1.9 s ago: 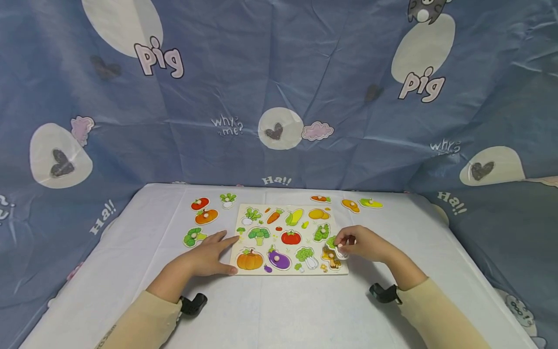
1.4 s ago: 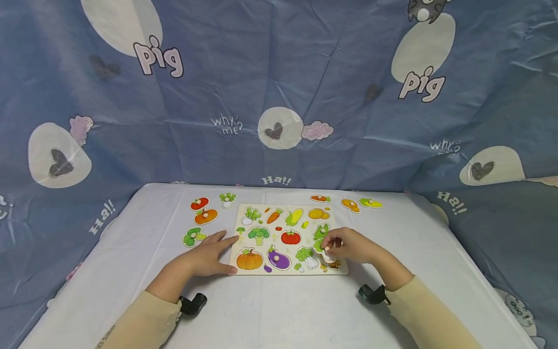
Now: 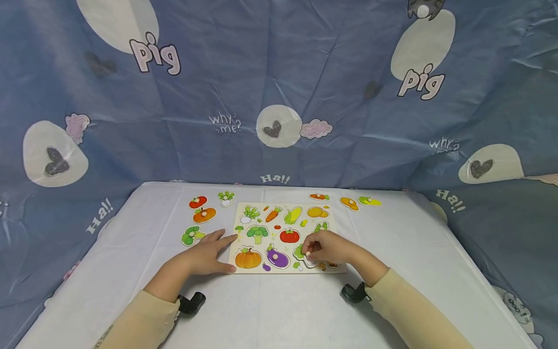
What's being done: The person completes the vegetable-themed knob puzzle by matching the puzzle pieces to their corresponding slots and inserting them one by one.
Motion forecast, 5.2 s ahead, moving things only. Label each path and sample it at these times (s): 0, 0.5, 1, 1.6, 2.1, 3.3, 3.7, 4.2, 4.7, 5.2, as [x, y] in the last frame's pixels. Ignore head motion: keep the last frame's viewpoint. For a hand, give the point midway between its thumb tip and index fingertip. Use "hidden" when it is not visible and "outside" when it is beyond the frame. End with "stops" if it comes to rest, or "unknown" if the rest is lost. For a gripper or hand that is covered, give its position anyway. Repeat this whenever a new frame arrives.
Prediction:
right hand: [300, 258] [300, 258] [300, 258] [304, 255] [320, 240] [362, 203] [365, 199] [365, 198] [362, 200] [362, 203]

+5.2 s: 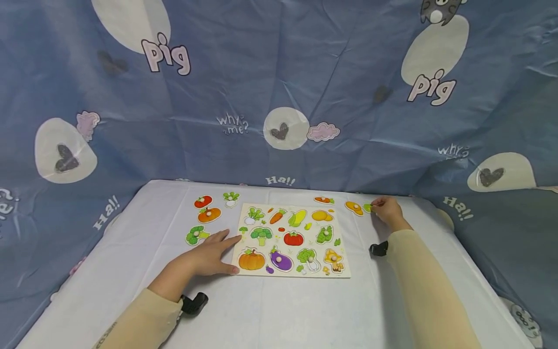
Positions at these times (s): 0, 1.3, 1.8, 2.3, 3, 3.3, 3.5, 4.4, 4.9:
yellow corn puzzle piece: [372, 207] [368, 217] [359, 220] [347, 222] [328, 222] [320, 219] [315, 220] [299, 221] [297, 220]
right hand: [367, 207] [364, 214] [355, 217] [342, 219] [323, 218] [315, 217] [310, 217] [294, 216] [291, 217]

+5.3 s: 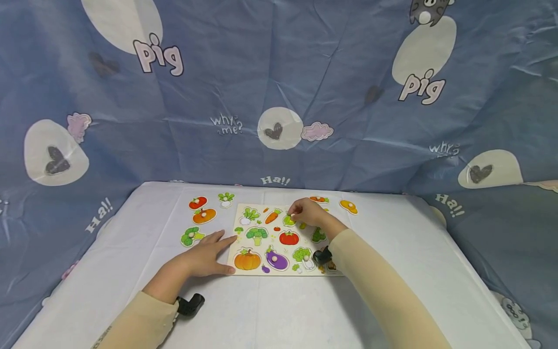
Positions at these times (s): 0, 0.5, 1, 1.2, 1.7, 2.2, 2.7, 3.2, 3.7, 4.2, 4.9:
right hand: [284, 217] [284, 218] [288, 216] [291, 214] [301, 209] [318, 204] [334, 200] [342, 202] stops

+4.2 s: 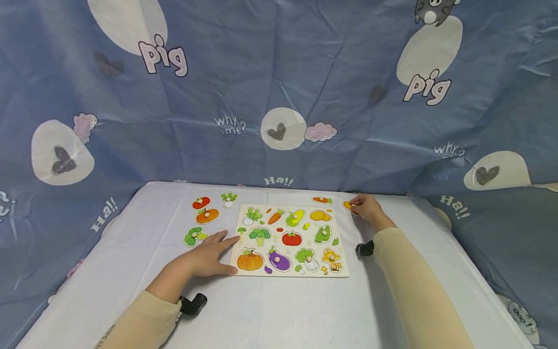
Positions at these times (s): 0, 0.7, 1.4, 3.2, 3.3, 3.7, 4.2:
orange-brown potato puzzle piece: [352, 207] [350, 208] [342, 209] [320, 215] stops
right hand: [345, 206] [343, 207] [335, 207] [314, 213] stops

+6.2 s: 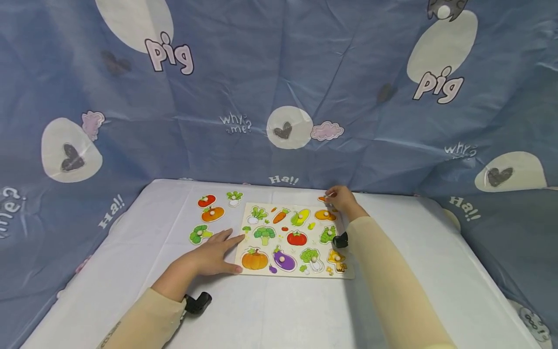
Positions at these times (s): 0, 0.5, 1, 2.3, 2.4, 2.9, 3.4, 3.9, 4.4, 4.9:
orange carrot puzzle piece: [327, 199] [326, 199] [326, 200] [313, 207] [310, 208] [296, 213] [284, 217] [279, 217] stops
right hand: [320, 197] [318, 200] [319, 201] [306, 206] [304, 207] [290, 212] [278, 216] [273, 216] stops

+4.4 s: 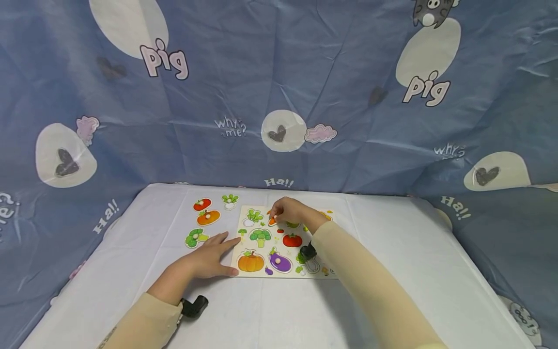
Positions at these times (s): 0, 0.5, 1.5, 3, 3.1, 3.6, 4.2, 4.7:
right hand: [268, 220] [267, 220] [267, 220] [286, 216] [290, 217] [310, 223] [328, 234] [339, 244]

